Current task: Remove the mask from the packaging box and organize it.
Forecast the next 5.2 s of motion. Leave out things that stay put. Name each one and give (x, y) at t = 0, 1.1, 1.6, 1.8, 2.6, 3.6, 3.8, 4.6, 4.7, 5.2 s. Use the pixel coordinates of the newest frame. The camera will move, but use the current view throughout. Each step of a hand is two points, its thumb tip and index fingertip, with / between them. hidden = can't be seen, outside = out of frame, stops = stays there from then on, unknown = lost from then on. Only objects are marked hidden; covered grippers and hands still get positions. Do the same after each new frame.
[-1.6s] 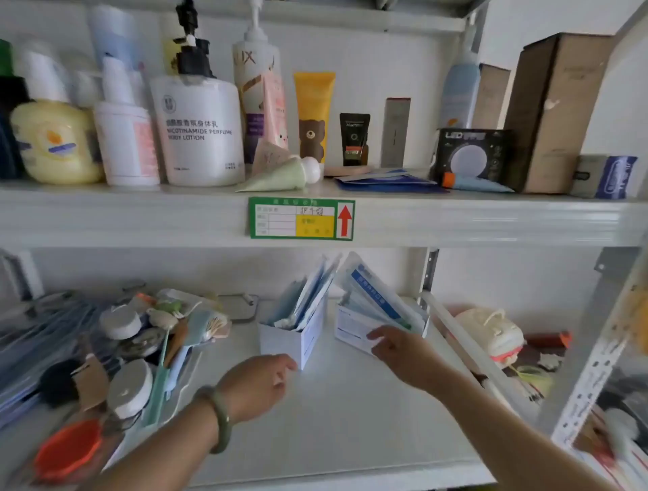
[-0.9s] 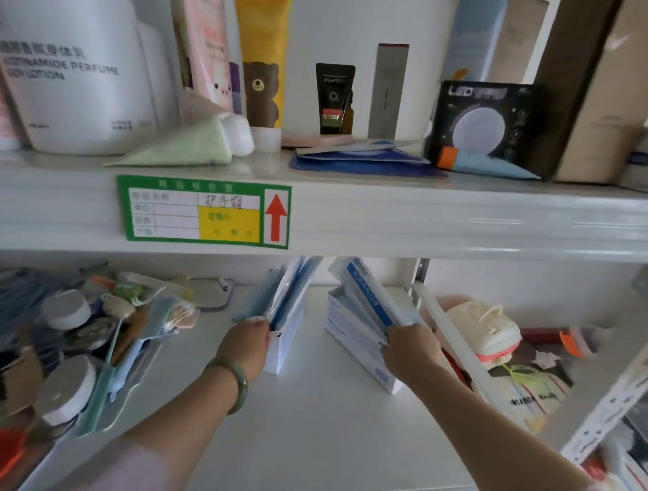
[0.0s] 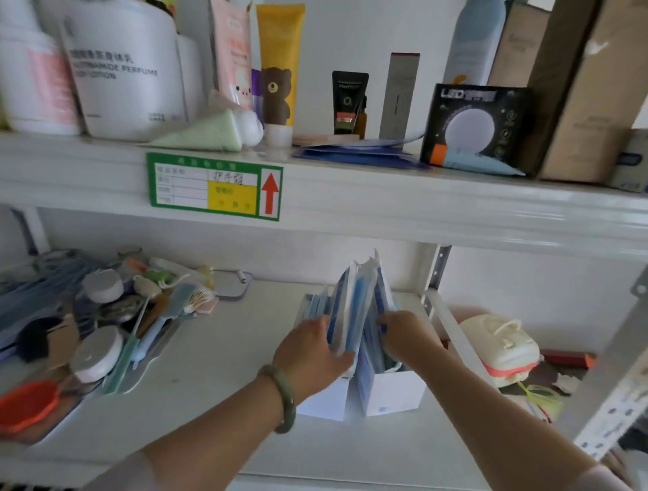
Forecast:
open white mask box: (322, 395) (280, 365) stops
white mask packs with blue printed stripe: (358, 309) (261, 284) (226, 353) (236, 352) (237, 331) (160, 315) stops
stack of wrapped white and blue masks: (316, 306) (221, 314) (221, 314) (221, 314) (272, 306) (286, 310) (285, 308) (284, 273) (281, 275) (242, 288)
left hand: (356, 346)/(337, 325) (262, 252)/(283, 262) (249, 352)/(231, 333) (247, 347)/(221, 321) (288, 383)/(298, 363) (300, 370)/(310, 351) (300, 374)/(310, 354) (292, 351)/(302, 333) (267, 313)/(279, 311) (243, 270)/(263, 277)
right hand: (391, 326)/(379, 314) (309, 268)/(310, 281) (348, 296)/(356, 282) (386, 321)/(415, 316) (321, 339)/(330, 328) (302, 354)/(337, 321) (309, 344)/(336, 320) (330, 286)/(331, 289) (328, 291)/(324, 290) (265, 283)/(271, 302)

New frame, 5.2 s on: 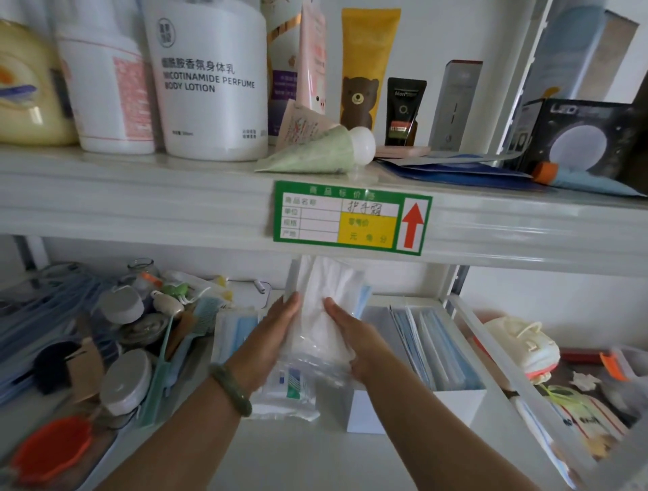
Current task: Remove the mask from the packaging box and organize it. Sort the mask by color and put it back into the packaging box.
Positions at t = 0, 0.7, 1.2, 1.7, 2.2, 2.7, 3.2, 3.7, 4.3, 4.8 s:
white mask packs with blue printed stripe: (243, 349) (244, 354) (236, 344) (231, 356) stops
stack of wrapped white and blue masks: (324, 316) (314, 339) (302, 362) (324, 362) (324, 362) (324, 362) (324, 362) (324, 362) (324, 362) hidden
stack of wrapped mostly blue masks: (435, 349) (435, 349) (435, 349) (423, 341) (448, 338) (461, 331) (461, 331) (468, 338) (535, 331) (392, 354)
left hand: (296, 289)/(310, 293) (218, 354)/(221, 336) (272, 349)/(274, 336) (336, 365)/(334, 340) (422, 403)/(431, 367) (430, 391)/(446, 365) (428, 395)/(437, 376) (424, 395)/(435, 377) (372, 310)/(394, 318) (334, 348)/(337, 336)
right hand: (318, 301)/(319, 320) (313, 337)/(325, 332) (309, 344)/(349, 334) (437, 314)/(445, 300) (445, 355)/(455, 358) (417, 350)/(442, 350) (429, 367)/(417, 326) (438, 366)/(437, 327) (414, 334)/(404, 289) (365, 338)/(371, 348)

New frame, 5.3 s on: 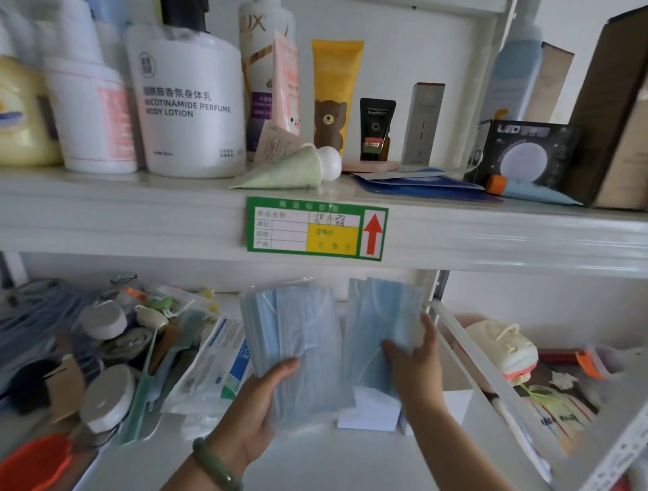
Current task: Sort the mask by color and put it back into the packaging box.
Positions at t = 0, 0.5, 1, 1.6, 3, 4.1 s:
stack of wrapped mostly blue masks: (296, 352) (310, 349) (298, 348) (319, 340) (299, 349) (300, 353)
small bunch of wrapped blue masks: (382, 332) (372, 335) (404, 327) (373, 330) (404, 338) (409, 342)
left hand: (300, 366)/(301, 355) (309, 363)/(311, 349) (298, 357)/(301, 342) (325, 349)/(330, 339) (294, 363)/(299, 363) (299, 370)/(300, 355)
right hand: (390, 338)/(414, 312) (374, 355)/(358, 364) (413, 323)/(427, 274) (359, 342)/(362, 354) (410, 351)/(411, 350) (420, 336)/(415, 334)

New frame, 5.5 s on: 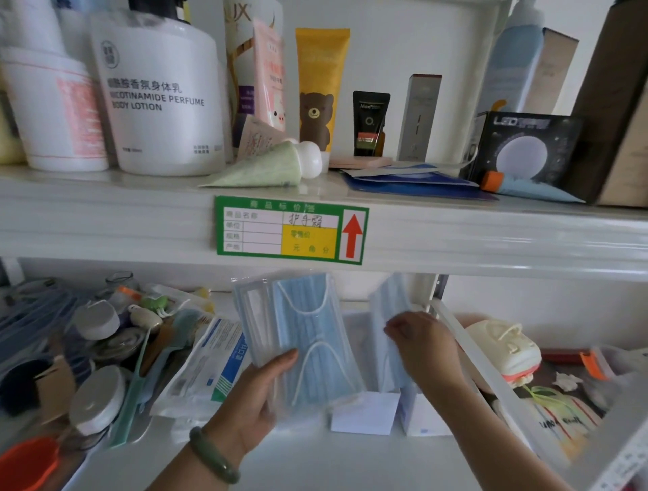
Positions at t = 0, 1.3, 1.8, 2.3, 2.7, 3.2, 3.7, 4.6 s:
stack of wrapped mostly blue masks: (302, 344) (291, 341) (287, 343) (287, 349) (288, 349) (301, 351) (307, 346) (274, 333)
small bunch of wrapped blue masks: (393, 329) (428, 312) (411, 340) (409, 350) (411, 351) (410, 357) (415, 360) (415, 360)
left hand: (299, 357)/(302, 335) (292, 351)/(286, 329) (287, 357)/(279, 336) (285, 363)/(276, 341) (289, 362)/(278, 342) (303, 368)/(297, 344) (295, 341)/(302, 335) (292, 338)/(293, 330)
right hand: (389, 321)/(393, 319) (438, 299)/(472, 292) (415, 347)/(424, 340) (413, 361)/(419, 347) (425, 344)/(428, 339) (411, 339)/(413, 337) (349, 343)/(354, 346) (336, 348)/(346, 350)

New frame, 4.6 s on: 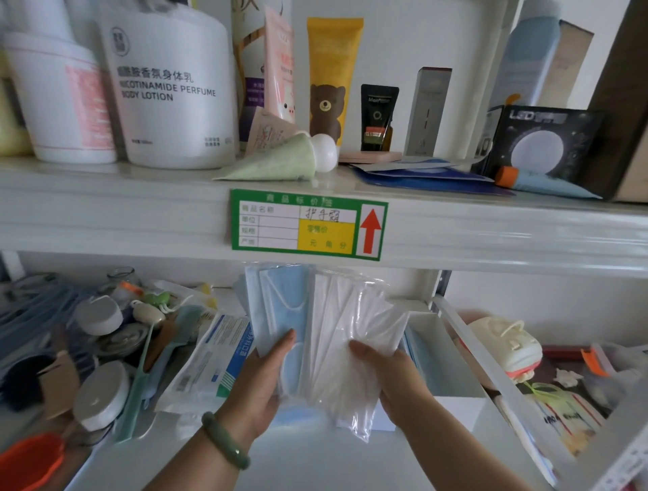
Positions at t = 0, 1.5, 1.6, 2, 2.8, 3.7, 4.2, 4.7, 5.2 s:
stack of wrapped white and blue masks: hidden (310, 393) (310, 393) (310, 393) (310, 393) (310, 393) (310, 393) (310, 393) (308, 364)
stack of wrapped mostly blue masks: (280, 329) (263, 339) (267, 340) (296, 332) (336, 335) (362, 343) (447, 325) (416, 353) (419, 365)
bunch of wrapped white masks: (352, 349) (359, 335) (356, 336) (373, 335) stops
left hand: (299, 334)/(299, 326) (279, 353)/(268, 335) (281, 354)/(272, 334) (285, 328)/(298, 324) (318, 331)/(333, 330) (335, 337)/(338, 325) (319, 341)/(326, 330) (282, 354)/(271, 330) (312, 405)/(299, 357)
right hand: (343, 345)/(352, 347) (373, 355)/(385, 321) (371, 346)/(380, 311) (313, 331)/(321, 345) (339, 341)/(339, 336) (363, 355)/(358, 342) (461, 322)/(463, 309) (427, 352)/(426, 355) (406, 315)/(415, 313)

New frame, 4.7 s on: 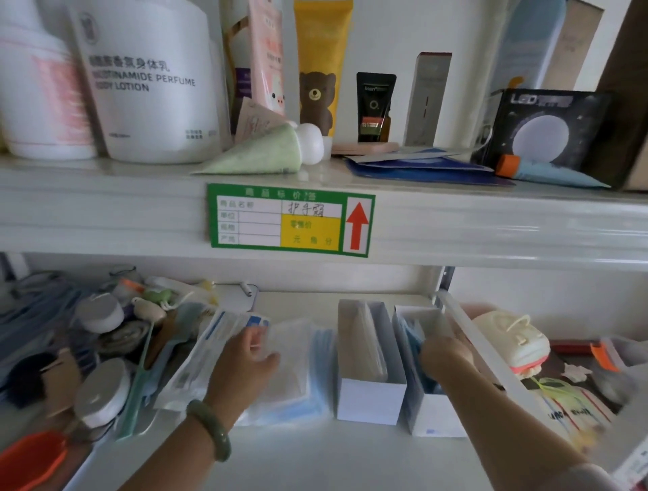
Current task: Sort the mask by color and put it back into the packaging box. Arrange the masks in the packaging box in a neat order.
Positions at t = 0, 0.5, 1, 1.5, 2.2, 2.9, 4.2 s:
stack of wrapped white and blue masks: (294, 371) (301, 364) (303, 324) (309, 334) (294, 328) (271, 313) (251, 339)
stack of wrapped mostly blue masks: (417, 349) (419, 362) (417, 349) stops
bunch of wrapped white masks: hidden hidden hidden hidden (362, 323) (331, 345) (365, 319)
left hand: (280, 351)/(268, 327) (311, 402)/(298, 353) (294, 347)/(296, 324) (289, 313)/(324, 322) (297, 332)/(305, 324) (307, 345)/(294, 325) (264, 342)/(253, 329)
right hand: (428, 348)/(427, 351) (406, 310)/(416, 308) (281, 317)/(286, 333) (309, 326)/(312, 319) (356, 321)/(358, 324) (327, 341)/(332, 343) (376, 322)/(380, 311)

